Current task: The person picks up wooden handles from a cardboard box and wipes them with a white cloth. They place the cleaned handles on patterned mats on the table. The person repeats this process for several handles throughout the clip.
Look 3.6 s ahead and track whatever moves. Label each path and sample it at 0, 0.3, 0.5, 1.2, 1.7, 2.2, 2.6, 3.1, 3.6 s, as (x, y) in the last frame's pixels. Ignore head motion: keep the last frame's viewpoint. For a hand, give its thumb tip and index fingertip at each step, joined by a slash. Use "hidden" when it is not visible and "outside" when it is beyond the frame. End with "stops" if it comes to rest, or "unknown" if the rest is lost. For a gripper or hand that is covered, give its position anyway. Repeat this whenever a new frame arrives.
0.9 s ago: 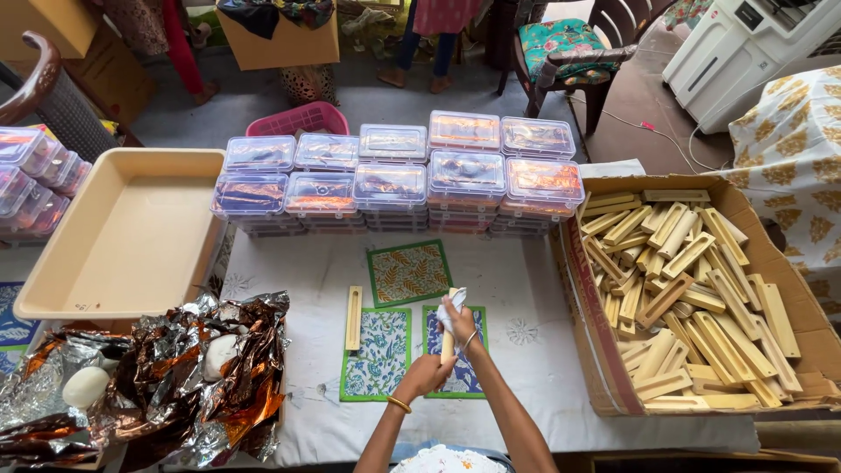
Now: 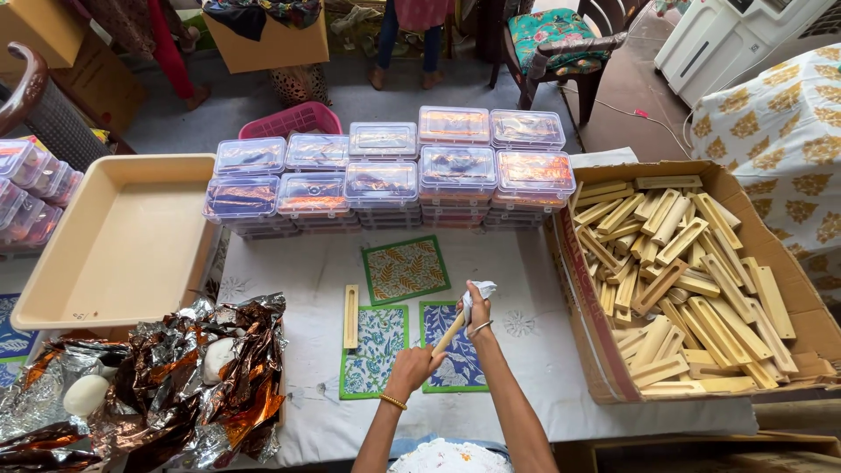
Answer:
slotted wooden handle: (451, 331) (439, 308) (443, 328) (447, 313) (427, 353) (421, 346) (402, 314) (435, 347) (464, 328)
white cloth: (477, 297) (436, 312) (458, 298) (443, 333) (449, 360) (441, 346) (484, 321) (502, 347) (502, 347)
slotted wooden handle: (351, 317) (351, 317) (351, 317) (351, 317) (351, 317) (351, 317) (351, 317) (351, 317) (391, 322)
left hand: (446, 353)/(429, 357) (443, 348)/(425, 343) (443, 351)/(427, 350) (446, 362)/(408, 311) (429, 360)/(419, 346) (421, 350)/(402, 348) (398, 331)/(389, 340) (390, 332)/(366, 310) (384, 337)/(374, 323)
right hand: (469, 280)/(467, 290) (422, 306)/(424, 312) (447, 286)/(447, 291) (430, 327)/(431, 333) (450, 374)/(449, 360) (436, 355)/(446, 338) (469, 327)/(481, 322) (442, 360)/(450, 356) (465, 341)/(457, 342)

